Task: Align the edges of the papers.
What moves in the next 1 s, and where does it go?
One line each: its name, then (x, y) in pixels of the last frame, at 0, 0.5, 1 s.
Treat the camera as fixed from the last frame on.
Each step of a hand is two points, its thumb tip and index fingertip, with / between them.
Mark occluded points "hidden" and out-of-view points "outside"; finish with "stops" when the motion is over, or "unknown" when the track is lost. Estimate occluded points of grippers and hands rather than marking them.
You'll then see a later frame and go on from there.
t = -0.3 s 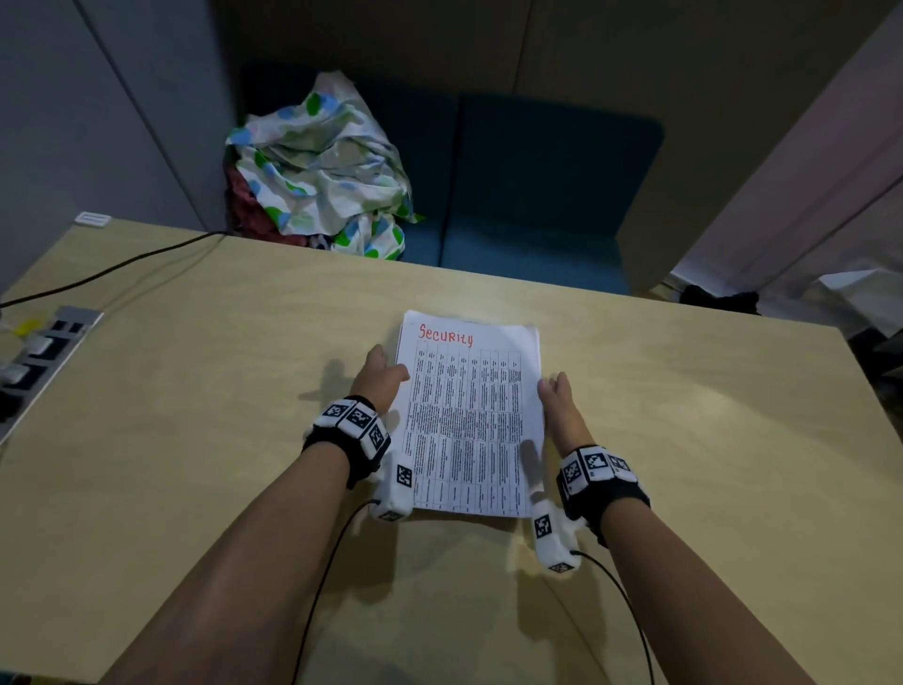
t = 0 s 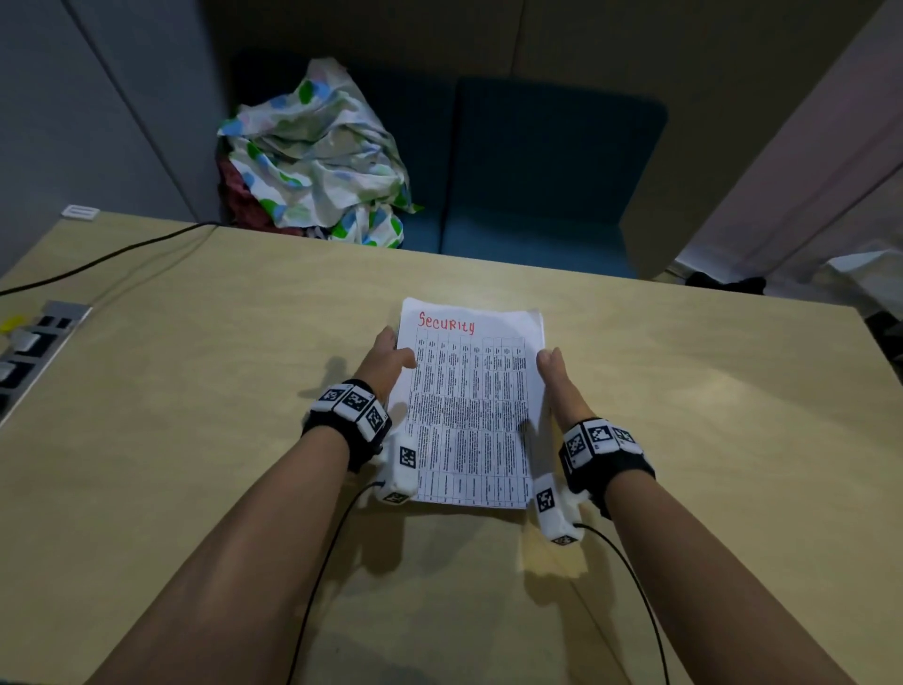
right hand: (541, 350)/(555, 346) (550, 345)/(555, 351) (553, 360)/(541, 363)

